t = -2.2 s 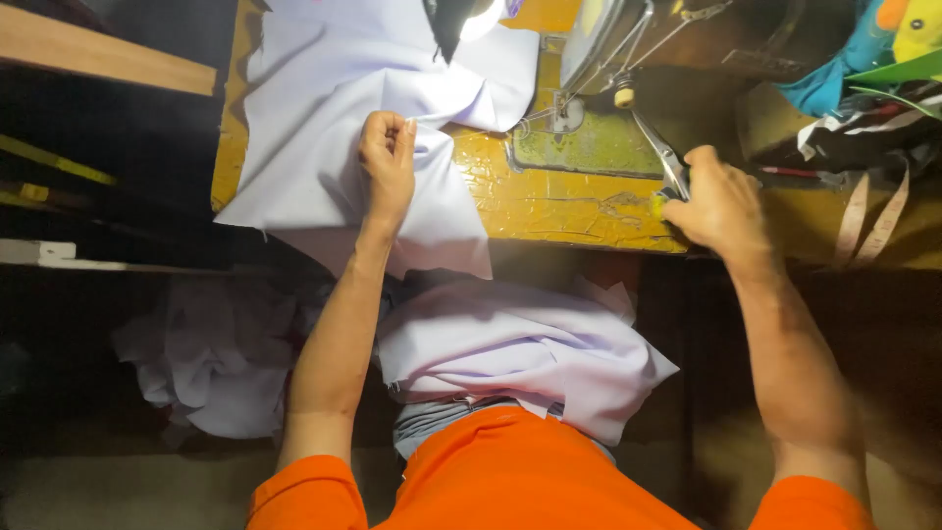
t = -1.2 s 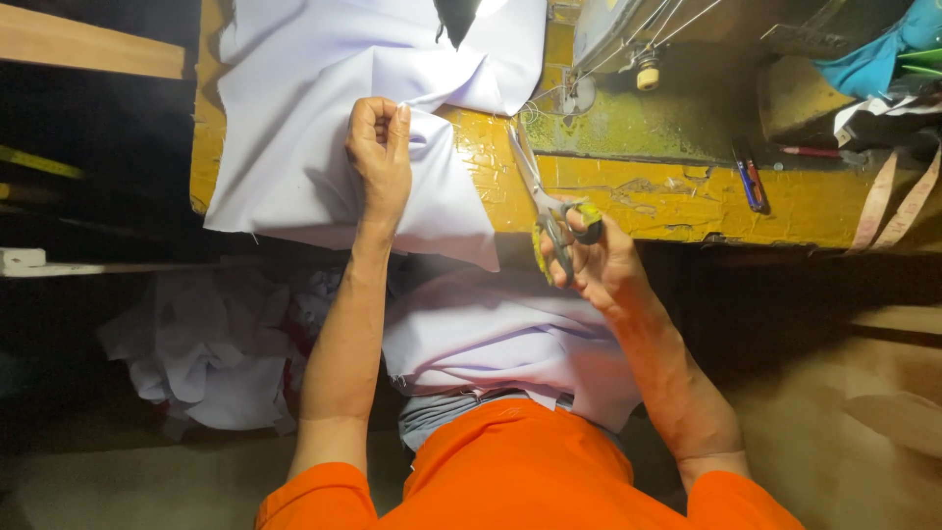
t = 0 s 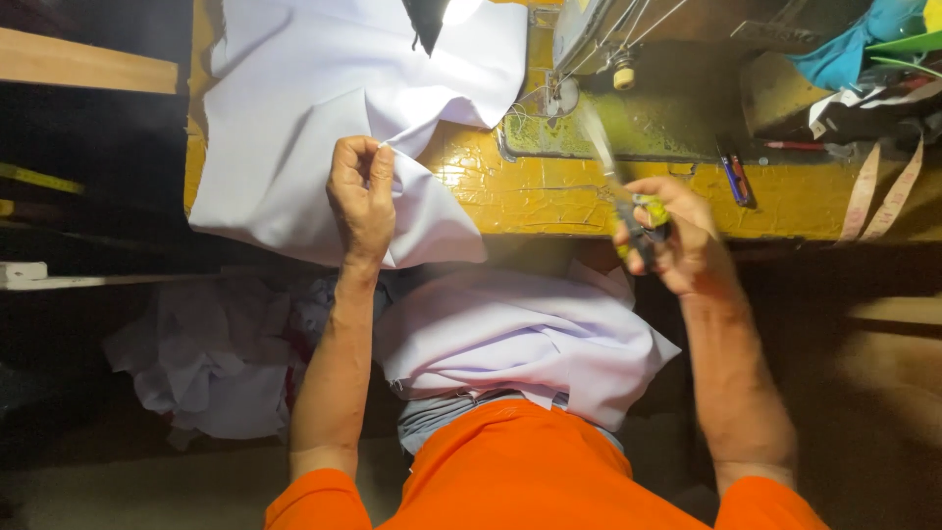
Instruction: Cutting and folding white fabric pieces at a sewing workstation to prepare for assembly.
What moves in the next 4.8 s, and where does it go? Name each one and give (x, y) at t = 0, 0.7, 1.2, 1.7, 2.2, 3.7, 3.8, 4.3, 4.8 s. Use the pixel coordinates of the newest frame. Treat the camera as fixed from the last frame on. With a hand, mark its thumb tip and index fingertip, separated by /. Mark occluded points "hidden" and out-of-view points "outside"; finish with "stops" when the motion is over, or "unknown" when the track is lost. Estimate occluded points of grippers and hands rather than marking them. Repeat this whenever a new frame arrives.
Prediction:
scissors with yellow-wrapped handles: (623, 199) (578, 197) (623, 183) (623, 183) hidden hidden hidden hidden hidden
large white fabric piece: (346, 125) (353, 125) (408, 158) (470, 195) (502, 180) (480, 192) (475, 195) (489, 180) (492, 174)
left hand: (381, 148)/(381, 155) (385, 160)/(386, 166) (549, 207)/(531, 213) (476, 75)/(475, 72) unknown
right hand: (639, 210)/(629, 188) (585, 218)/(583, 190) (554, 193)/(546, 206) (599, 214)/(596, 217) (601, 191)/(608, 186) (472, 250)/(461, 258) (473, 242)/(467, 248) (467, 145)/(473, 141) (471, 132)/(477, 130)

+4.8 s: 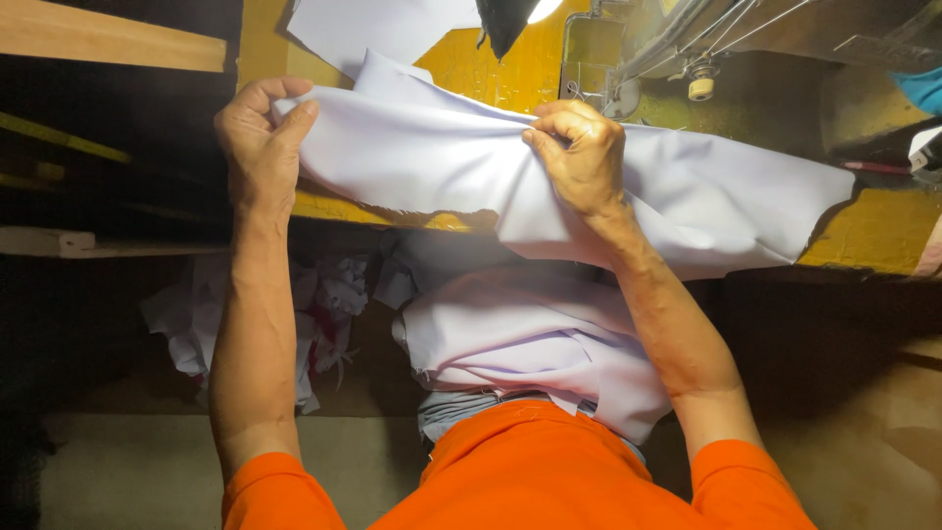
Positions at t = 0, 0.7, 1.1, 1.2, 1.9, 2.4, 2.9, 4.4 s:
left hand: (313, 108)/(310, 96) (360, 90)/(364, 87) (355, 111)/(377, 114) (342, 115)/(367, 123) (401, 168)/(397, 152) (393, 129)/(391, 144) (401, 100)/(401, 102) (408, 73)/(410, 90)
right hand: (526, 133)/(533, 132) (529, 138)/(540, 149) (531, 148)/(540, 155) (531, 146)/(540, 154) (531, 144)/(537, 157) (534, 142)/(543, 152) (539, 139)/(549, 150) (537, 142)/(550, 156)

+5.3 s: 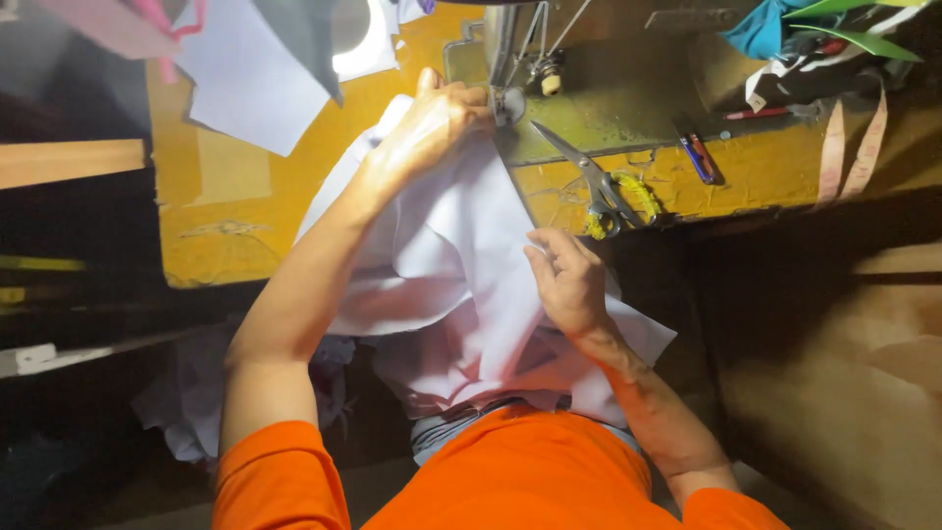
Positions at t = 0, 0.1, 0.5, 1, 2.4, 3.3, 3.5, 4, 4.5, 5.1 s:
large white fabric piece: (442, 243) (449, 237) (460, 231) (456, 219) (446, 196) (423, 196) (427, 193) (420, 192) (424, 181) (426, 183)
left hand: (473, 126)/(480, 133) (491, 130)/(490, 137) (499, 129)/(481, 137) (478, 97)/(475, 102) (477, 52)/(476, 52) (480, 164)/(495, 128) (478, 167)/(490, 127) (425, 174)/(425, 129) (449, 226)/(419, 196) (434, 259)/(418, 242)
right hand: (529, 250)/(532, 240) (539, 250)/(540, 247) (504, 192)/(507, 161) (505, 182)/(501, 140) (497, 162)/(500, 118) (752, 113)/(789, 85) (744, 133)/(762, 118) (512, 270)/(532, 284) (526, 283)/(520, 307) (505, 299)/(506, 306)

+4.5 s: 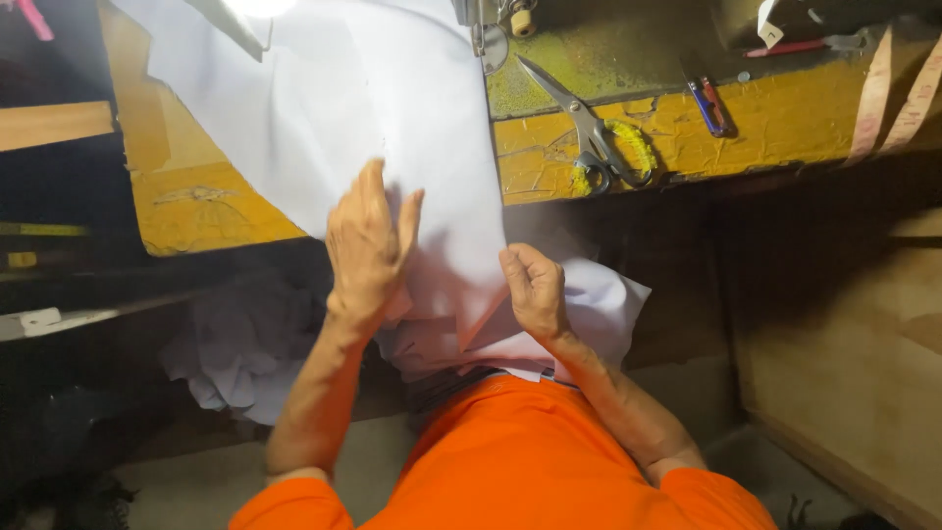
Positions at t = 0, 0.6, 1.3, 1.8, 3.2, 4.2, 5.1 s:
left hand: (417, 191)/(382, 157) (405, 226)/(386, 207) (407, 208)/(385, 181) (413, 186)/(389, 157) (445, 160)/(481, 122) (445, 83)/(465, 58) (459, 275)/(433, 259)
right hand: (508, 251)/(502, 276) (486, 267)/(488, 274) (510, 238)/(512, 226) (479, 193)/(490, 167) (479, 155)/(485, 123) (484, 125)/(485, 82) (516, 241)/(517, 234)

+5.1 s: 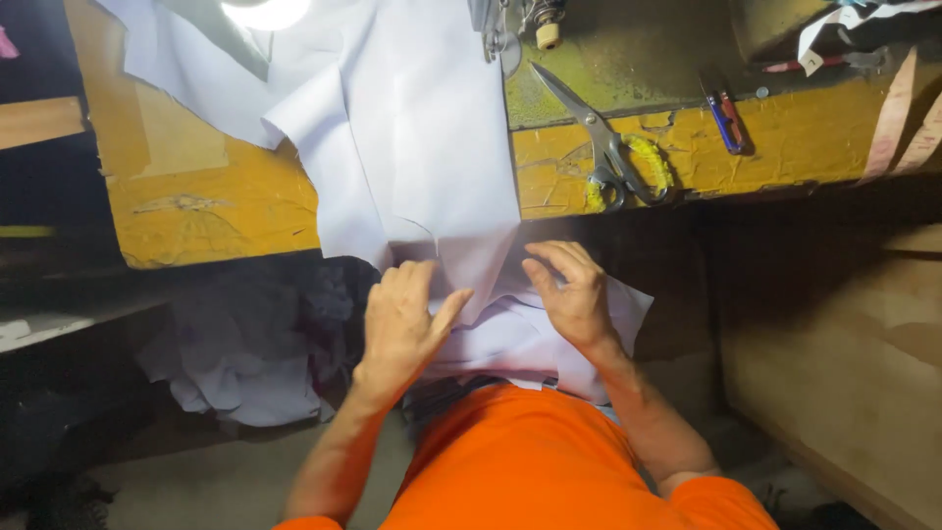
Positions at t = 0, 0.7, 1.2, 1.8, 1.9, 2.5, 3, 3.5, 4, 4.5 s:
large white fabric piece: (405, 140) (416, 151) (419, 147) (417, 140) (415, 143) (416, 141) (399, 144) (401, 141) (395, 129) (393, 124)
left hand: (467, 292)/(439, 274) (511, 277)/(507, 277) (515, 288)/(514, 286) (381, 202)/(373, 168) (371, 196)/(369, 162) (355, 181)/(356, 147) (470, 204)/(499, 175) (451, 203)/(497, 175) (456, 168)/(486, 138) (460, 184)/(486, 170)
right hand: (527, 258)/(528, 250) (522, 242)/(524, 231) (523, 221)/(535, 272) (526, 225)/(513, 264) (524, 229)/(514, 265) (523, 236)/(527, 275) (521, 249)/(535, 213) (525, 236)/(510, 220) (510, 208)/(494, 194) (510, 225)/(493, 208)

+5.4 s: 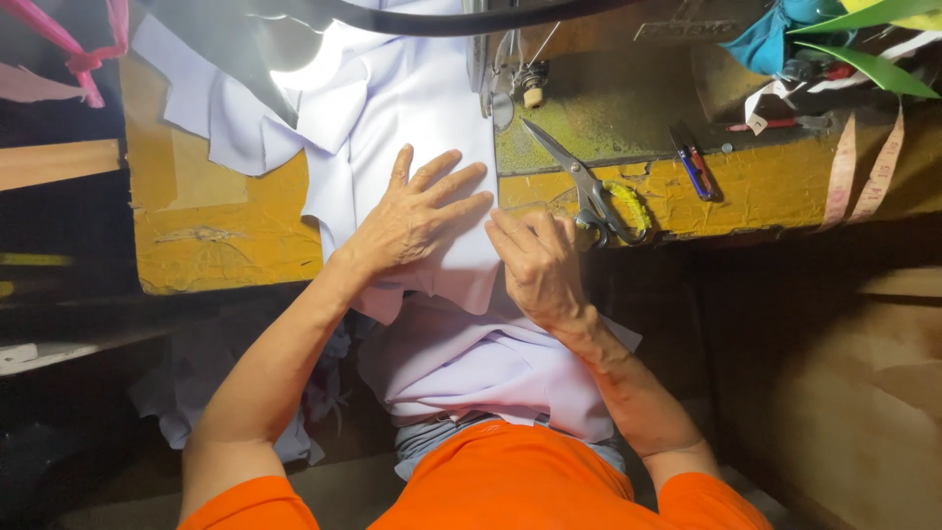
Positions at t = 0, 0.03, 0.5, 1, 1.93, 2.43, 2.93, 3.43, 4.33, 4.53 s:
large white fabric piece: (405, 155) (405, 154) (405, 156) (410, 155) (397, 133) (382, 124) (354, 200) stops
left hand: (455, 218)/(491, 195) (455, 217)/(491, 193) (453, 191)/(486, 169) (450, 162)/(482, 140) (451, 34)/(451, 27) (428, 40)/(433, 15) (518, 72)/(509, 49) (500, 153)/(498, 141) (501, 259)/(506, 274) (508, 288)/(515, 298)
right hand: (499, 237)/(485, 227) (499, 234)/(485, 225) (637, 208)/(625, 204) (774, 130)/(829, 90) unknown

